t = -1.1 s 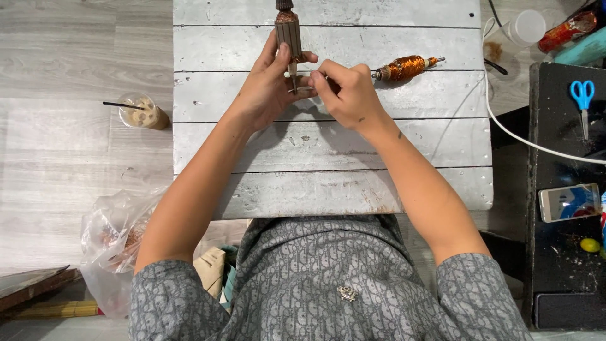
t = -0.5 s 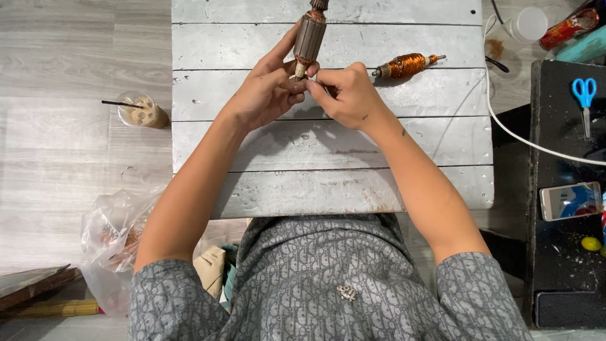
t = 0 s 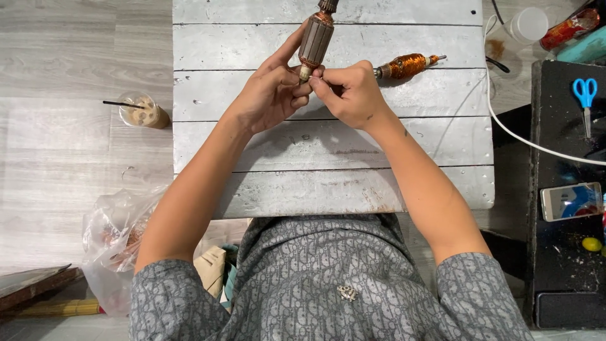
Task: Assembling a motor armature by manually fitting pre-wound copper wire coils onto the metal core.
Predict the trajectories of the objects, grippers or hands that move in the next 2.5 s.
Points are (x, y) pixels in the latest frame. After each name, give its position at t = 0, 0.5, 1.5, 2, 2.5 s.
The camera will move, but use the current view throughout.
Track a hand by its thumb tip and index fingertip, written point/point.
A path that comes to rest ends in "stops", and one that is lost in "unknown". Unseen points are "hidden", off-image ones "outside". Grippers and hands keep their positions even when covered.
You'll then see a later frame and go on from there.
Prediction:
gray metal motor armature: (315, 41) (317, 45) (323, 62) (329, 62) (331, 50)
left hand: (297, 85)/(311, 20) (302, 84)/(314, 27) (301, 87)/(307, 104) (303, 88)/(305, 103) (302, 67)/(304, 69)
right hand: (311, 80)/(334, 103) (311, 83)/(333, 103) (317, 77)/(315, 58) (324, 76)/(318, 58) (322, 60)/(323, 52)

